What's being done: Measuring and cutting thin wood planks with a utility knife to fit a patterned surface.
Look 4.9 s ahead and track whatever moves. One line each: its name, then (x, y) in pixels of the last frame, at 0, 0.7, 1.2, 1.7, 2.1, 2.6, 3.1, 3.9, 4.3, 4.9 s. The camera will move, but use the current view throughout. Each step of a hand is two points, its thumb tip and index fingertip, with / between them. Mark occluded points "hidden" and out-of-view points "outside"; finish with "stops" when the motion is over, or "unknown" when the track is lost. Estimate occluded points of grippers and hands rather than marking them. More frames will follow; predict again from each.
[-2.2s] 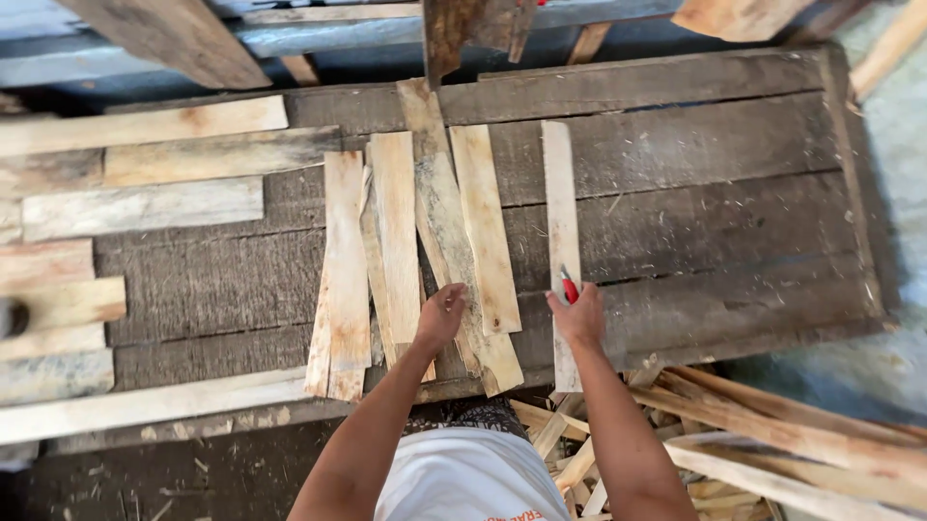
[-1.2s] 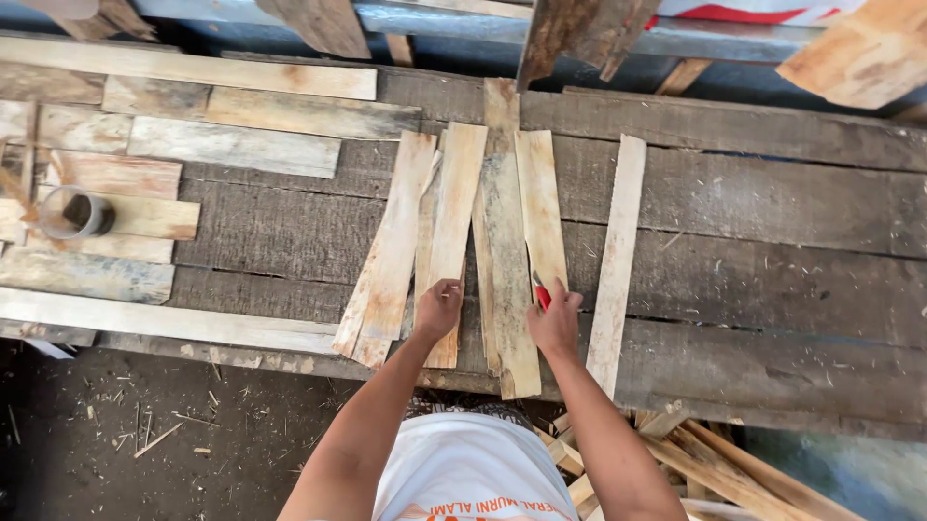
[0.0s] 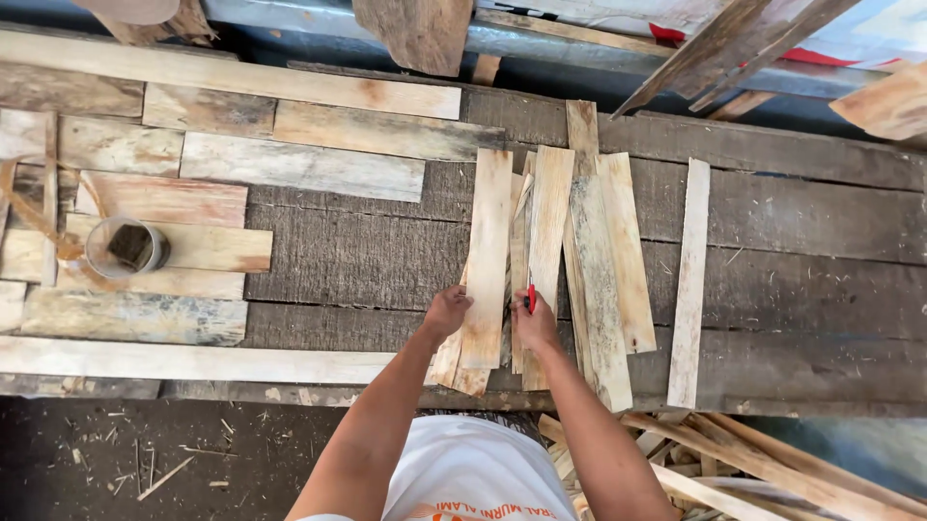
red utility knife: (532, 297) (512, 302) (559, 297) (624, 294) (604, 294) (568, 307) (576, 303) (571, 302) (562, 300) (514, 287)
pale plank with reddish ends: (487, 258) (475, 262) (501, 273) (522, 274) (520, 262) (520, 262) (520, 262) (511, 272) (513, 277) (471, 260)
plank with grey-black mottling: (598, 289) (598, 289) (598, 289) (604, 273) (601, 279) (576, 288) (571, 283) (568, 285) stops
light tan plank: (547, 239) (548, 249) (553, 250) (549, 163) stops
left hand: (471, 298)/(467, 295) (469, 292)/(472, 294) (490, 294)/(491, 297) (508, 281)/(498, 269) (537, 281)/(535, 277) (549, 273)/(552, 274) (540, 276)/(545, 283) (501, 285)/(495, 281) (498, 287)/(495, 284) (470, 279)/(463, 277)
right hand: (516, 301)/(515, 294) (494, 306)/(502, 310) (541, 294)/(551, 294) (595, 300)/(631, 296) (592, 296)/(605, 298) (568, 313)/(582, 305) (549, 314)/(591, 286) (545, 313)/(588, 282) (549, 301)/(559, 295) (490, 308)/(510, 277)

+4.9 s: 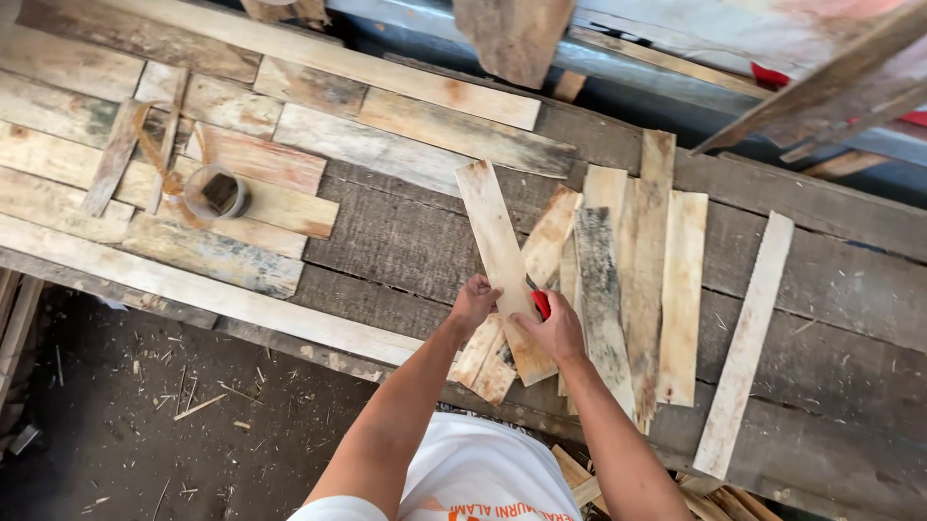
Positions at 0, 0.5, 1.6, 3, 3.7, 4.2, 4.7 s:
red utility knife: (540, 302) (461, 246) (453, 215) (457, 211) (559, 288) (616, 329) (602, 330)
pale plank with reddish ends: (504, 268) (418, 205) (417, 208) (426, 194) (560, 226) (559, 277) (564, 280)
plank with grey-black mottling: (603, 316) (603, 316) (603, 316) (603, 316) (603, 316) (611, 312) (622, 316)
left hand: (501, 287)/(495, 285) (444, 251)/(444, 250) (393, 249)/(382, 214) (401, 240)/(386, 207) (484, 295)/(485, 280) (533, 308)/(525, 283) (557, 312)/(539, 277)
right hand: (512, 318)/(539, 292) (447, 274)/(470, 227) (452, 246)/(458, 200) (445, 241)/(467, 199) (533, 291)/(580, 280) (602, 329)/(628, 324) (598, 341)/(607, 320)

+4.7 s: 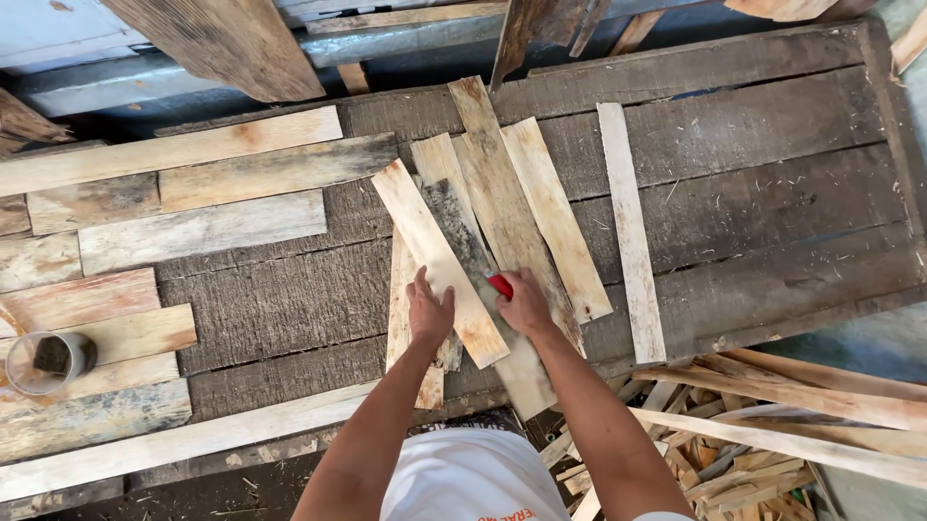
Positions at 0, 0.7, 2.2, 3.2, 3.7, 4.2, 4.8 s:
red utility knife: (500, 285) (518, 267) (505, 273) (453, 296) (472, 261) (481, 247) (431, 266)
plank with grey-black mottling: (479, 282) (395, 266) stops
long narrow brownish plank: (513, 210) (521, 211) (541, 196) stops
golden-brown speckled plank: hidden (487, 195) (456, 281) (422, 302) (423, 304) (411, 302) (373, 292)
wide pale plank with brown streaks: hidden hidden (449, 258) (448, 278) (441, 243) (455, 248) (472, 241)
left hand: (452, 291)/(421, 267) (448, 296)/(417, 269) (445, 286)/(443, 288) (409, 301)/(412, 298) (401, 306)/(406, 309) (394, 304)/(399, 311) (355, 298)/(361, 293)
right hand: (501, 296)/(500, 274) (517, 283)/(530, 256) (491, 285)/(506, 269) (443, 322)/(452, 281) (464, 265)/(473, 253) (472, 249)/(478, 243) (415, 278)/(429, 264)

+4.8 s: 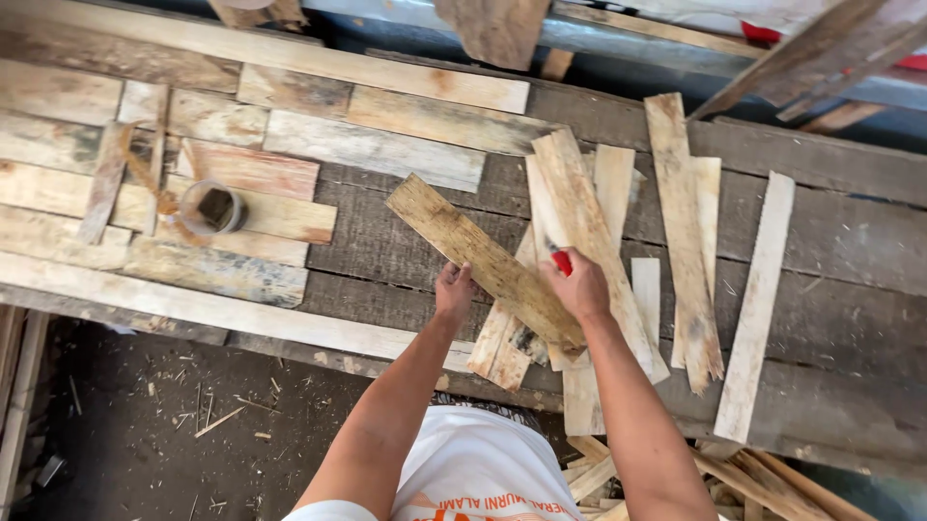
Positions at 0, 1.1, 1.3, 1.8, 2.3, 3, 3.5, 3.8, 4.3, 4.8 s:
red utility knife: (561, 260) (456, 208) (457, 208) (458, 207) (453, 207) (505, 240) (496, 263) (493, 260) (494, 264) (525, 266)
pale plank with reddish ends: (549, 239) (549, 239) (549, 239) (549, 239) (549, 239) (549, 239) (549, 239) (549, 239) (557, 261) (584, 270)
golden-brown speckled plank: (485, 263) (406, 192) (408, 192) (410, 193) (409, 190) (411, 189) (417, 194) stops
wide pale plank with brown streaks: (598, 253) (594, 252) (594, 252) (594, 252) (594, 252) (594, 252) (594, 252) (594, 252) (594, 252) (620, 267)
plank with orange-brown stains: (507, 333) (507, 333) (507, 333) (507, 333) (507, 333) (507, 333) (507, 333) (507, 333) (507, 333) (526, 337)
left hand: (469, 262)/(476, 260) (385, 234)/(374, 218) (394, 237)/(376, 206) (398, 243)/(380, 208) (398, 244)/(379, 209) (399, 240)/(381, 208) (401, 240)/(383, 206) (403, 243)/(386, 208) (439, 274)/(436, 249) (445, 277)/(437, 245)
right hand: (542, 266)/(558, 258) (448, 237)/(461, 186) (450, 236)/(464, 186) (450, 236)/(465, 185) (448, 234)/(460, 184) (495, 246)/(507, 233) (494, 278)/(514, 248) (492, 276)/(506, 260) (499, 280)/(508, 264) (527, 280)/(538, 263)

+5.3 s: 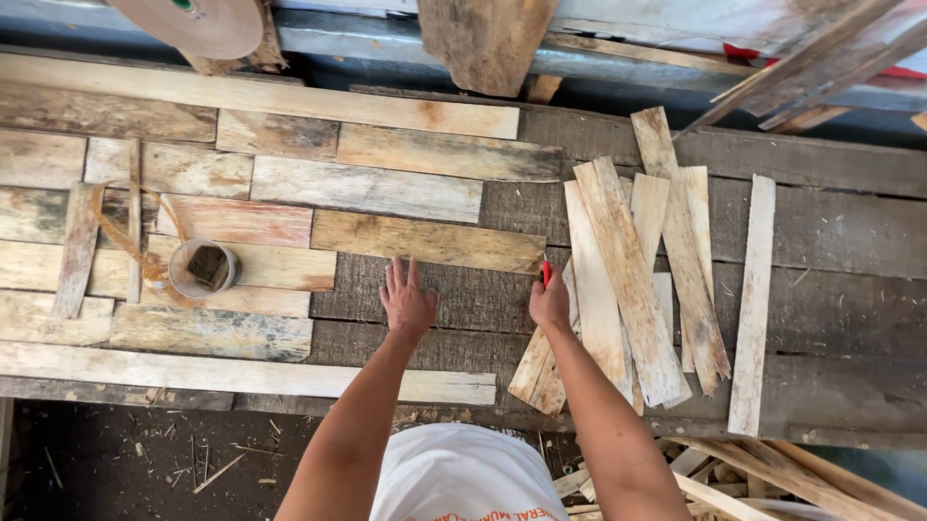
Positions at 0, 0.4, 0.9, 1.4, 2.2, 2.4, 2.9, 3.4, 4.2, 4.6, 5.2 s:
red utility knife: (546, 272) (550, 267) (550, 266) (549, 264) (543, 250) (538, 250) (537, 251) (537, 240) (545, 253) (538, 244) (535, 237)
left hand: (431, 290)/(409, 256) (428, 290)/(411, 254) (429, 289)/(412, 252) (426, 290)/(410, 251) (443, 278)/(434, 245) (456, 275)/(450, 238) stops
right hand: (539, 279)/(545, 266) (541, 276)/(545, 258) (542, 274)/(547, 256) (541, 272)/(545, 253) (515, 255)/(549, 251) (514, 254)/(545, 250) (513, 257)/(545, 251) (509, 253)/(554, 246) (533, 260)/(549, 258) (511, 253)/(547, 248) (512, 256)/(550, 240)

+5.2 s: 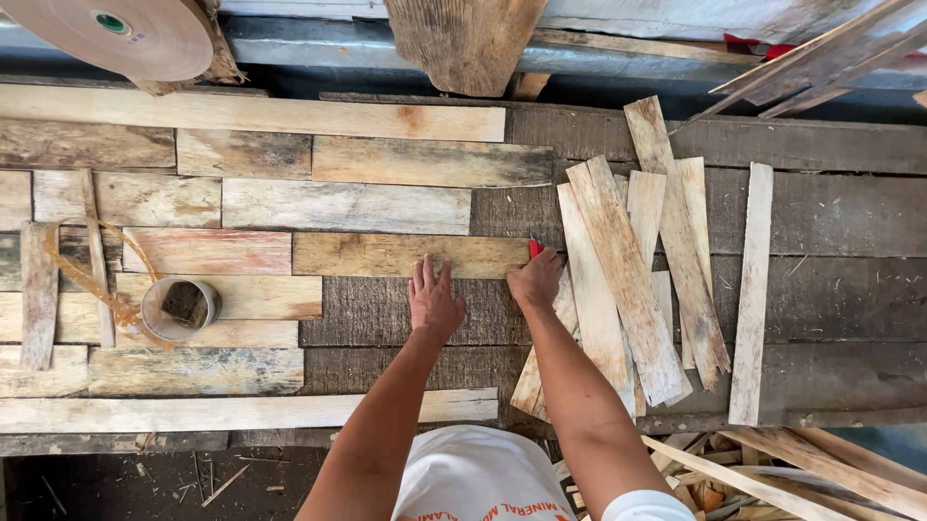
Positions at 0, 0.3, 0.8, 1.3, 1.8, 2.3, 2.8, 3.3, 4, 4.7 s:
red utility knife: (535, 247) (547, 257) (559, 262) (553, 251) (557, 247) (560, 250) (549, 253) (547, 249) (513, 258) (495, 259)
left hand: (459, 297)/(444, 256) (460, 299)/(443, 256) (461, 299)/(444, 256) (462, 300)/(445, 256) (462, 300)/(445, 256) (462, 299)/(445, 256) (461, 297)/(445, 255) (461, 295)/(445, 254) (461, 270)/(450, 227) (463, 279)/(443, 227)
right hand: (512, 269)/(551, 251) (538, 269)/(553, 259) (547, 269)/(562, 263) (555, 265)/(562, 252) (557, 258)/(566, 248) (561, 258)/(565, 245) (534, 265)/(552, 249) (527, 263)/(552, 248) (507, 267)/(512, 254) (495, 269)/(498, 249)

